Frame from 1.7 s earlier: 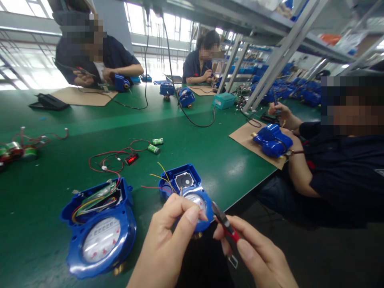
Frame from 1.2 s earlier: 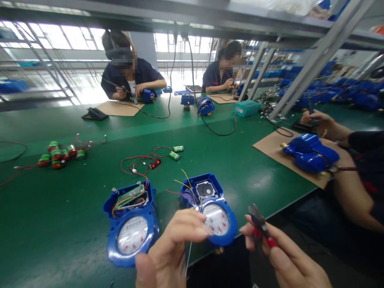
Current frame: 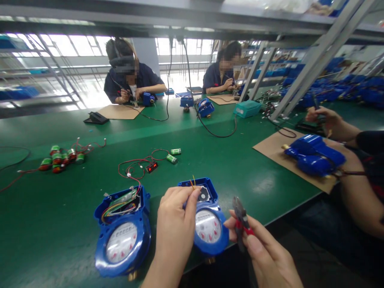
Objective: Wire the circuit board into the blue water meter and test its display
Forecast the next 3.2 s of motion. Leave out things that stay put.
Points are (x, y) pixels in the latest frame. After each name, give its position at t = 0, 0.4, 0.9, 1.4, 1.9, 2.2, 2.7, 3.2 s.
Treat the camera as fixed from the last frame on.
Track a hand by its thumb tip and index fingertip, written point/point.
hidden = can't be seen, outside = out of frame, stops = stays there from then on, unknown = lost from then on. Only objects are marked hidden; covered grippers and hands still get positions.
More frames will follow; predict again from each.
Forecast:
red-handled cutting pliers: (242, 223) (240, 222) (228, 193) (235, 195) (236, 196) (237, 206) (264, 188) (238, 191)
left hand: (195, 189)/(202, 193) (199, 190)/(207, 199) (202, 196)/(216, 205) (203, 199)/(211, 206) (203, 199)/(207, 216) (201, 198)/(206, 215) (200, 198)/(206, 214) (201, 201)/(206, 217)
right hand: (244, 231)/(233, 216) (248, 230)/(235, 212) (217, 200)/(208, 181) (221, 200)/(216, 186) (213, 200)/(218, 187) (213, 202)/(218, 193) (226, 194)/(235, 183) (217, 196)/(221, 183)

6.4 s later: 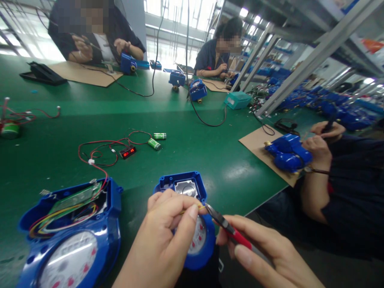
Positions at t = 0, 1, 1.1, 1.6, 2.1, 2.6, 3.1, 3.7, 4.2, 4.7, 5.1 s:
red-handled cutting pliers: hidden (234, 226) (245, 225) (235, 253) (256, 241) (246, 223) (242, 233) (232, 232) stops
left hand: (195, 207)/(206, 218) (195, 205)/(205, 218) (195, 206)/(206, 215) (196, 206)/(204, 231) (193, 206)/(207, 225) (195, 208)/(202, 238) (196, 208)/(200, 236) (195, 205)/(204, 226) (197, 208)/(207, 230) (197, 208)/(205, 232) (197, 208)/(208, 230)

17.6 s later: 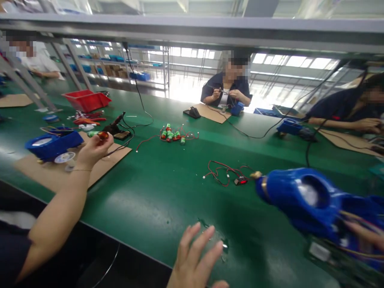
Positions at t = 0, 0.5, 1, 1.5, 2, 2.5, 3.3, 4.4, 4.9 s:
blue water meter with circuit board: hidden hidden (190, 238) (194, 239) (203, 242) (210, 242) stops
green circuit board with display: hidden hidden (227, 255) (236, 235) (248, 230) (234, 224) (222, 227) (223, 225) (210, 200)
left hand: (221, 283)/(220, 245) (154, 248)/(149, 202) outside/(180, 214) (199, 286)/(177, 220) (219, 285)/(175, 219) (209, 259)/(177, 215) (214, 249)/(218, 258) (208, 243)/(220, 249) (191, 212)/(194, 214)

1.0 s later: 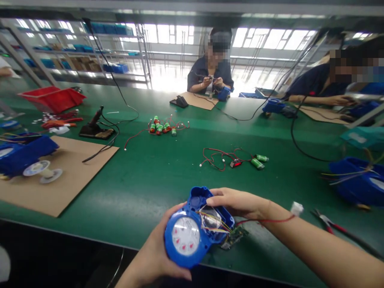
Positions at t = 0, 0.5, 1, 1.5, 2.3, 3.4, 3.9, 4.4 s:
blue water meter with circuit board: (196, 227) (199, 227) (209, 228) (219, 228) stops
green circuit board with display: (235, 237) (240, 216) (253, 209) (240, 206) (229, 211) (229, 209) (213, 186) (202, 186)
left hand: (191, 283)/(182, 206) (211, 272)/(180, 213) (232, 267)/(178, 212) (220, 246)/(181, 209) (224, 236)/(230, 244) (217, 230)/(230, 233) (194, 202)/(199, 204) (193, 194)/(195, 201)
right hand: (205, 204)/(199, 204) (248, 209)/(232, 198) (252, 200)/(244, 183) (237, 197)/(229, 180) (225, 201)/(212, 184) (226, 200)/(215, 183) (240, 187)/(230, 168) (216, 182)/(208, 189)

